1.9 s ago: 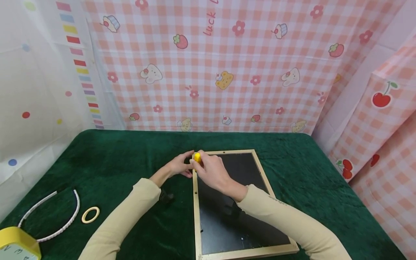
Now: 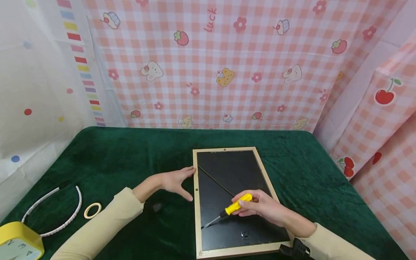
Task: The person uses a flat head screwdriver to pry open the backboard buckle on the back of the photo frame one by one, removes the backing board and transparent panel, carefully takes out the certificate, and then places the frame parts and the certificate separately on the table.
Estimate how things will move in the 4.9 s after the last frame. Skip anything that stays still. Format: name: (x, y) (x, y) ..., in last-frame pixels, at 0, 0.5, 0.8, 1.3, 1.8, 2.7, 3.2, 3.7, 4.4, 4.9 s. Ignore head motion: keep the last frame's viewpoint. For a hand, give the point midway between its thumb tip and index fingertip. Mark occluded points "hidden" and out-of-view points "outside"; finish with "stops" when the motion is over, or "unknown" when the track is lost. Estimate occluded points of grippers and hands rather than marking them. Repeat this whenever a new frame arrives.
yellow-handled screwdriver: (229, 210) (228, 211) (228, 212) (227, 212) (226, 213) (212, 209) (212, 210) (209, 211) (209, 205) (221, 213)
right hand: (233, 199) (232, 201) (233, 201) (231, 201) (230, 202) (208, 203) (208, 206) (204, 206) (201, 205) (219, 210)

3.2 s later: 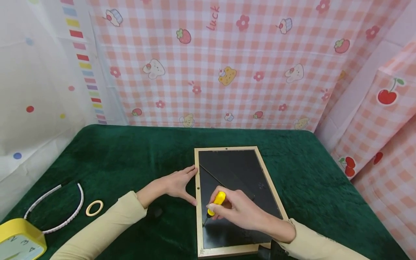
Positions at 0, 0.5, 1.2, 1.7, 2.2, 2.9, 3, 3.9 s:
yellow-handled screwdriver: (214, 208) (211, 209) (211, 203) (223, 211) (219, 213) (209, 208) (207, 208) (215, 207)
right hand: (210, 204) (206, 204) (203, 203) (221, 208) (214, 211) (201, 210) (200, 210) (211, 202)

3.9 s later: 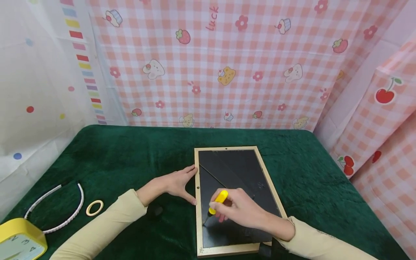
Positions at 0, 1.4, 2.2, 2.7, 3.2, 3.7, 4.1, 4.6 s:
yellow-handled screwdriver: (215, 206) (265, 175) (284, 210) (284, 201) (285, 171) (280, 158) (279, 157) (280, 145)
wooden photo frame: (237, 194) (226, 189) (220, 187) (217, 183) (223, 179) (229, 178) stops
black backing board with stand: (238, 188) (227, 189) (221, 187) (218, 183) (223, 179) (230, 178) stops
left hand: (198, 181) (186, 151) (179, 151) (176, 152) (171, 167) (177, 190) (179, 187) (182, 153)
right hand: (211, 202) (260, 164) (279, 193) (278, 185) (278, 156) (268, 144) (267, 143) (276, 134)

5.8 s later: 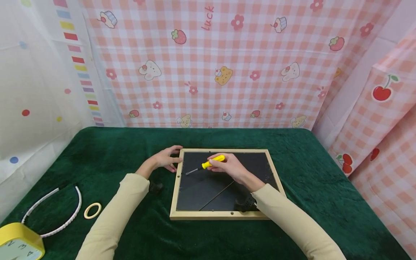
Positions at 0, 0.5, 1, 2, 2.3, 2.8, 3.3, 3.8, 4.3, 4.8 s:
yellow-handled screwdriver: (207, 165) (205, 166) (204, 166) (188, 157) (188, 157) (187, 156) (180, 155) (183, 156) (191, 160) (215, 142)
right hand: (208, 160) (207, 161) (205, 160) (186, 153) (186, 155) (185, 155) (178, 156) (180, 156) (189, 159) (213, 140)

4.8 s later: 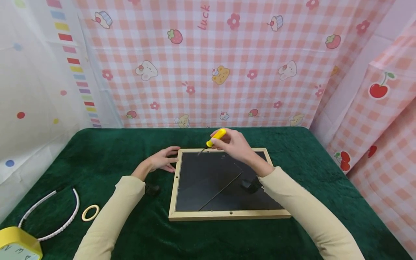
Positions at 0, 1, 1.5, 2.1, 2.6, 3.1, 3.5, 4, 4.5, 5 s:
yellow-handled screwdriver: (212, 142) (281, 152) (306, 166) (310, 181) (311, 188) stops
wooden photo frame: (227, 180) (227, 180) (227, 180) (227, 180) (225, 182) (223, 189) (222, 195) (222, 198) (222, 199) (222, 203)
black backing board with stand: (227, 180) (227, 180) (227, 180) (227, 180) (225, 182) (223, 190) (222, 195) (222, 198) (222, 200) (222, 203)
left hand: (180, 152) (180, 153) (182, 155) (181, 156) (179, 158) (176, 163) (174, 168) (173, 170) stops
right hand: (210, 140) (281, 142) (306, 159) (313, 173) (313, 180) (274, 169) (231, 186) (219, 191) (218, 193) (219, 194)

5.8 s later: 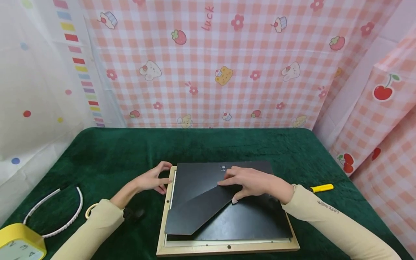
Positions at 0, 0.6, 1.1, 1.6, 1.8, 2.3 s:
black backing board with stand: (228, 199) (237, 199) (237, 199) (237, 199) (238, 200) (252, 182)
right hand: (223, 191) (233, 191) (259, 165) (274, 167) (275, 166) (292, 160)

